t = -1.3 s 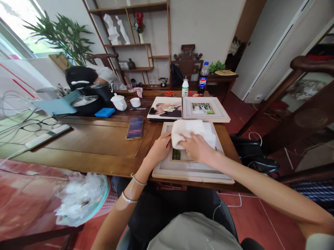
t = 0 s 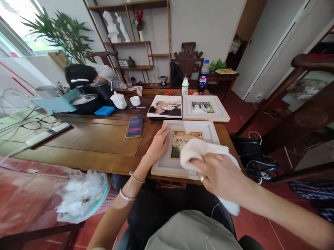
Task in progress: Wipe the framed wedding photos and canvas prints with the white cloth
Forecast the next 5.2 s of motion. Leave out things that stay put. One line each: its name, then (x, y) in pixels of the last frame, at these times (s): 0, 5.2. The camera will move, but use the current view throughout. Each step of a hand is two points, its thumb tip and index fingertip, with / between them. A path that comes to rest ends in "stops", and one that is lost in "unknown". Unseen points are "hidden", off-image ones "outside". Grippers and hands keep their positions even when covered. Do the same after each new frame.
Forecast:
white cloth: (209, 161) (224, 157)
left hand: (167, 136)/(173, 129) (154, 104)/(152, 104)
right hand: (202, 171)/(192, 165) (226, 175)/(214, 158)

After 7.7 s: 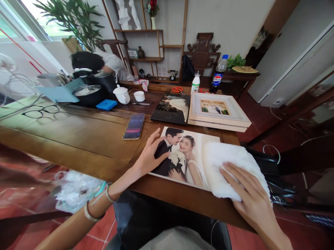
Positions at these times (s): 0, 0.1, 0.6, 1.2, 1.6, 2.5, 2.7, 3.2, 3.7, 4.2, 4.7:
white cloth: (235, 170) (236, 171) (230, 173) (223, 154) (209, 183) (212, 162) (209, 181) (214, 159) (214, 144) (202, 154) (204, 182)
left hand: (169, 152)/(169, 138) (169, 155)/(171, 141) (169, 152)/(175, 141) stops
right hand: (239, 189)/(222, 171) (240, 189)/(222, 171) (235, 194)/(225, 194) (223, 164)/(210, 159) (216, 208)/(197, 207) (212, 181)/(197, 177) (210, 207)/(195, 203) (208, 176)/(196, 171) (207, 157)/(198, 152) (196, 174)/(184, 168) (201, 207)/(187, 201)

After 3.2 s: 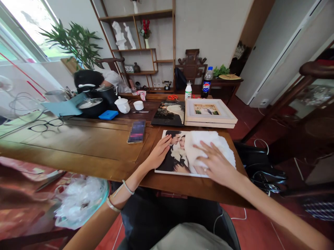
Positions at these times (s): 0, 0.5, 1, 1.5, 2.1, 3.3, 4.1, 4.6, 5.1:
white cloth: (210, 151) (208, 139) (199, 147) (203, 170) (207, 156) (189, 172) (177, 132) (210, 153) (205, 134)
right hand: (206, 165)/(196, 163) (204, 150)/(196, 147) (196, 165)/(185, 161) (203, 190)/(190, 187) (207, 174)/(196, 174) (176, 198)/(172, 191) (165, 129)/(168, 134) (205, 170)/(200, 173) (201, 144)/(196, 143)

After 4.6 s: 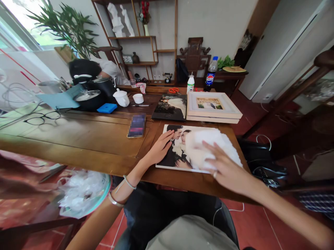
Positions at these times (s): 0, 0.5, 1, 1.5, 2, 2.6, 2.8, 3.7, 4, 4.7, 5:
white cloth: (214, 149) (209, 129) (207, 167) (210, 141) (205, 134) (200, 152) (201, 130) (187, 166) (214, 153) (193, 127) (216, 137)
right hand: (208, 166)/(203, 169) (204, 139)/(199, 138) (213, 189)/(198, 189) (203, 158)/(195, 157) (198, 147)/(192, 144) (190, 173)/(184, 169) (191, 142)/(184, 138) (168, 191)/(169, 185) (199, 166)/(192, 164) (180, 126)/(179, 130) (206, 147)/(201, 145)

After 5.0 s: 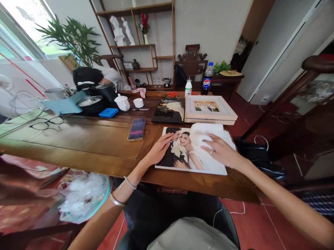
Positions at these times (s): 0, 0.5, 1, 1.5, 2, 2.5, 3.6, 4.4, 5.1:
white cloth: (211, 138) (211, 140) (203, 165) (209, 137) (208, 144) (209, 145) (210, 162) (210, 156) (207, 151)
right hand: (203, 148)/(198, 146) (209, 152)/(199, 148) (208, 185)/(191, 182) (208, 152)/(197, 148) (211, 159)/(197, 156) (211, 158)/(198, 154) (215, 184)/(200, 179) (213, 176)/(199, 171) (201, 167)/(190, 163)

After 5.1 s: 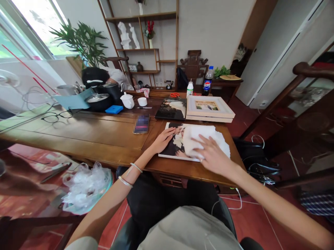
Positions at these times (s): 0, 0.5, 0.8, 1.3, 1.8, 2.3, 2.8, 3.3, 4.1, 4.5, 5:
white cloth: (206, 142) (200, 127) (187, 148) (210, 156) (195, 125) (197, 125) (205, 158) (207, 130) (204, 131) (198, 141) (198, 141)
right hand: (201, 156)/(191, 153) (193, 136)/(187, 131) (174, 162)/(170, 155) (201, 173)/(195, 166) (184, 126)/(182, 125) (186, 126)/(184, 127) (201, 174)/(195, 176) (204, 137)/(197, 134) (201, 141)/(193, 139) (198, 156)/(187, 153) (195, 156)/(187, 154)

